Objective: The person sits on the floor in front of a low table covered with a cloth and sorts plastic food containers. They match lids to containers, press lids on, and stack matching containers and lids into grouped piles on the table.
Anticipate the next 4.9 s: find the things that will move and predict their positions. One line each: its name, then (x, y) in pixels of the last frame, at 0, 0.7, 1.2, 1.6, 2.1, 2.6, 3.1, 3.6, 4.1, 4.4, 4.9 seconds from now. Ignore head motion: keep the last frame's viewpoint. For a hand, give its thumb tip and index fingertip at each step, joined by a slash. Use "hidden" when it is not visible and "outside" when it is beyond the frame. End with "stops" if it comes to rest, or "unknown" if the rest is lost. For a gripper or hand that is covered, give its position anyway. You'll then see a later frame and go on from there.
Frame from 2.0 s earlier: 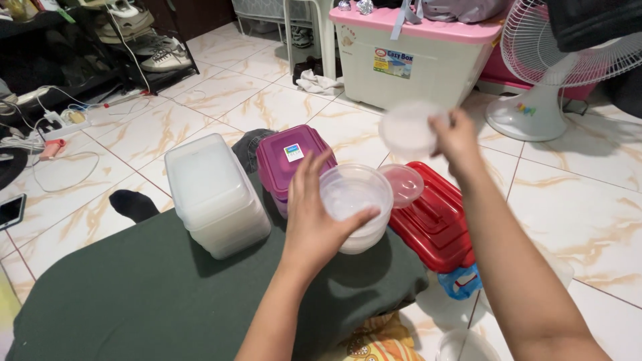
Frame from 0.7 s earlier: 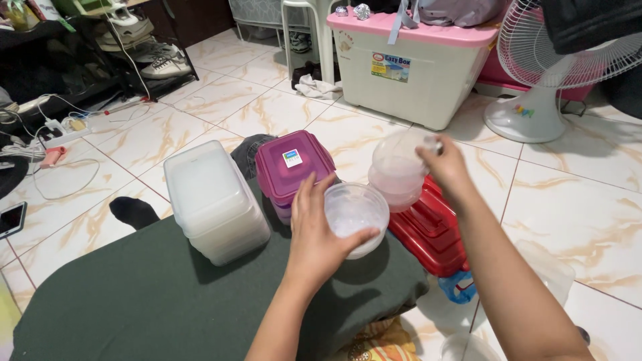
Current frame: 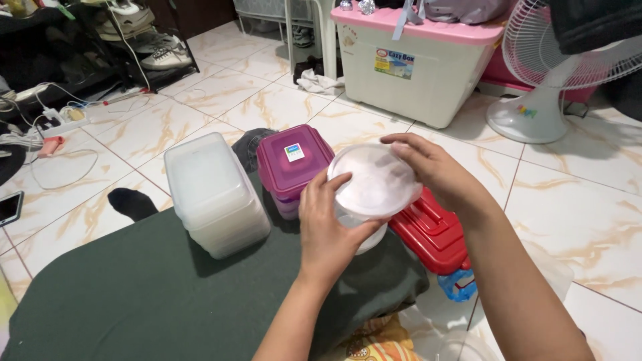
round clear plastic tub: (372, 182) (397, 152) stops
round clear plastic tub with wide rim: (363, 235) (353, 220) (373, 184) (404, 121) (405, 123) stops
clear rectangular container with thick rim: (206, 178) (206, 178) (206, 178) (206, 178) (206, 178) (221, 175) (178, 130) (210, 269) (283, 306) (283, 304) (278, 306)
magenta clip lid with label: (294, 157) (294, 157) (294, 157) (294, 157) (294, 157) (294, 157) (294, 157) (294, 157) (309, 152) (308, 146) (310, 72)
left hand: (380, 221)/(346, 176) (371, 253)/(340, 219) (387, 222)/(354, 189) (370, 224)/(346, 196) (283, 224)/(269, 210) (206, 181)/(211, 193) (199, 163)/(183, 154) (186, 264)/(210, 225) (262, 310)/(246, 286) (264, 307)/(247, 284) (263, 312)/(242, 290)
right hand: (401, 149)/(390, 145) (412, 143)/(426, 140) (394, 161)/(386, 147) (421, 111)/(426, 111) (422, 102)/(439, 91) (252, 165)/(264, 171) (242, 141)/(253, 123) (285, 234)/(278, 200) (332, 193)/(313, 165) (331, 168)/(322, 144) (338, 83)/(344, 78)

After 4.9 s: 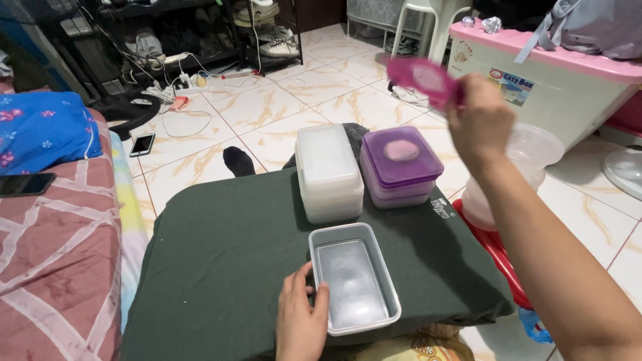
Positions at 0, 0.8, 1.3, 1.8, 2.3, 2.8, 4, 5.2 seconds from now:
clear rectangular container with thick rim: (352, 279) (357, 278) (358, 281) (356, 280) (351, 277) (349, 283) (344, 267) (471, 270)
magenta clip lid with label: (425, 79) (360, 267) (358, 273) (357, 273) (351, 271) (349, 280) (348, 268) (473, 264)
left hand: (325, 284)/(310, 260) (317, 269)/(311, 237) (326, 272)/(309, 259) (326, 272)/(300, 258) (333, 269)/(308, 260) (332, 281)/(316, 258) (342, 298)/(309, 267) (351, 297)/(346, 269)
right hand: (451, 94)/(460, 90) (423, 262)/(414, 232) (388, 259)/(381, 236) (385, 258)/(383, 234) (380, 268)/(388, 236) (380, 288)/(386, 238) (417, 275)/(391, 246) (515, 252)/(509, 249)

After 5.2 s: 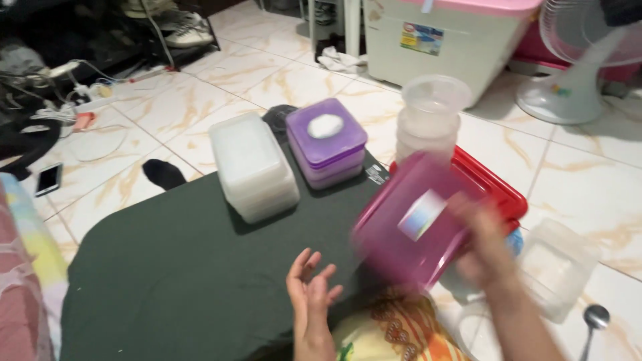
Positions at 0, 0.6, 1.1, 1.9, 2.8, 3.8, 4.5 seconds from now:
clear rectangular container with thick rim: (419, 226) (487, 198) stops
magenta clip lid with label: (419, 221) (488, 189) stops
shallow clear rectangular container: (247, 151) (247, 151) (247, 151) (257, 146) (259, 146) (249, 112) (310, 256)
left hand: (314, 284)/(305, 257) (313, 282)/(315, 266) (231, 164)/(214, 163) (249, 163)/(229, 164) (248, 160)/(221, 162) (249, 145)/(219, 139) (264, 269)/(266, 249)
right hand: (454, 199)/(449, 197) (510, 181)/(528, 196) (376, 123)/(384, 114) (363, 124)/(368, 127) (369, 113)/(380, 110) (288, 132)/(297, 124) (348, 239)/(331, 209)

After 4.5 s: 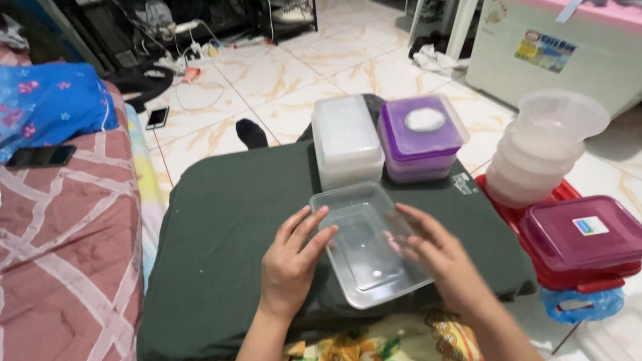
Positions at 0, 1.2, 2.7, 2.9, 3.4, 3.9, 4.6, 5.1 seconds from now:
shallow clear rectangular container: (369, 244) (354, 242) (360, 240) (360, 243) (364, 244) (361, 246) (361, 241) (225, 190)
clear lid with round sticker: (424, 119) (426, 121) (357, 232) (357, 237) (360, 235) (355, 234) (359, 237) (222, 183)
left hand: (325, 242)/(333, 224) (434, 164)/(400, 134) (331, 235)/(318, 222) (329, 238)/(320, 224) (344, 212)/(329, 189) (349, 226)/(327, 197) (335, 231)/(317, 225) (191, 191)/(185, 180)
right hand: (412, 238)/(399, 206) (461, 129)/(462, 139) (391, 232)/(399, 217) (392, 232)/(393, 217) (359, 210)/(357, 186) (359, 224)/(358, 195) (381, 235)/(392, 207) (252, 200)/(250, 180)

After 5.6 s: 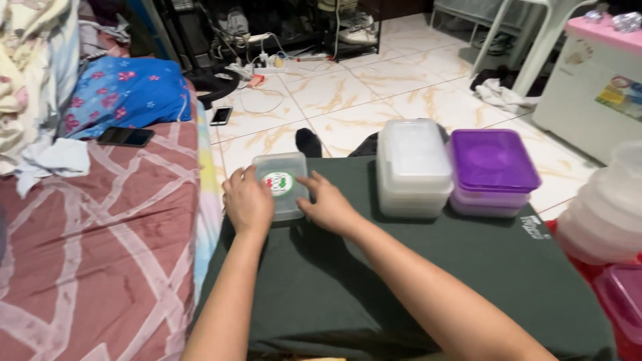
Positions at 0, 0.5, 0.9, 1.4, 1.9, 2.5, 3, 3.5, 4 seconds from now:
clear rectangular container: (415, 152) (406, 149) (411, 144) (412, 143) (410, 140) (420, 277) (417, 283) (415, 292) (415, 292)
translucent purple lid: (493, 159) (493, 159) (493, 159) (493, 159) (493, 159) (493, 159) (493, 159) (477, 158) (495, 139)
left hand: (262, 182)/(254, 167) (392, 153)/(377, 159) (388, 152)/(369, 150) (388, 152)/(370, 147) (388, 146)/(364, 135) (368, 282)/(375, 264) (372, 263)/(387, 253) (436, 240)/(442, 232) (441, 210)/(436, 199)
right hand: (302, 198)/(301, 177) (414, 155)/(433, 152) (426, 145)/(437, 147) (428, 136)/(441, 142) (429, 133)/(441, 141) (466, 295)/(448, 271) (504, 216)/(503, 201) (517, 167)/(525, 173) (547, 160)/(553, 172)

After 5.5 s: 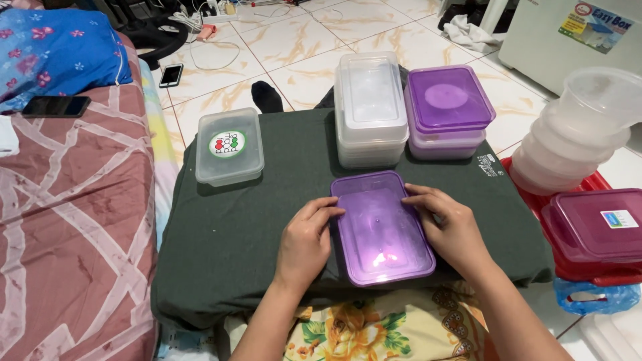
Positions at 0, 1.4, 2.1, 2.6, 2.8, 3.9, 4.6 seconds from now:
clear rectangular container: (381, 233) (373, 232) (323, 230) (235, 149) (232, 145) (226, 141) (226, 141)
translucent purple lid: (381, 227) (373, 224) (322, 223) (234, 138) (231, 133) (224, 131) (224, 131)
clear rectangular container: (371, 94) (371, 94) (371, 94) (371, 94) (371, 94) (398, 190) (372, 213)
left hand: (326, 222)/(340, 210) (373, 230)/(354, 194) (319, 242)/(289, 213) (217, 145)/(211, 132) (218, 140)/(208, 126) (350, 190)/(339, 162) (326, 211)/(339, 202)
right hand: (421, 212)/(407, 201) (388, 225)/(386, 204) (362, 244)/(361, 212) (247, 175)/(255, 129) (246, 171)/(252, 125) (472, 136)/(427, 158) (418, 198)/(415, 193)

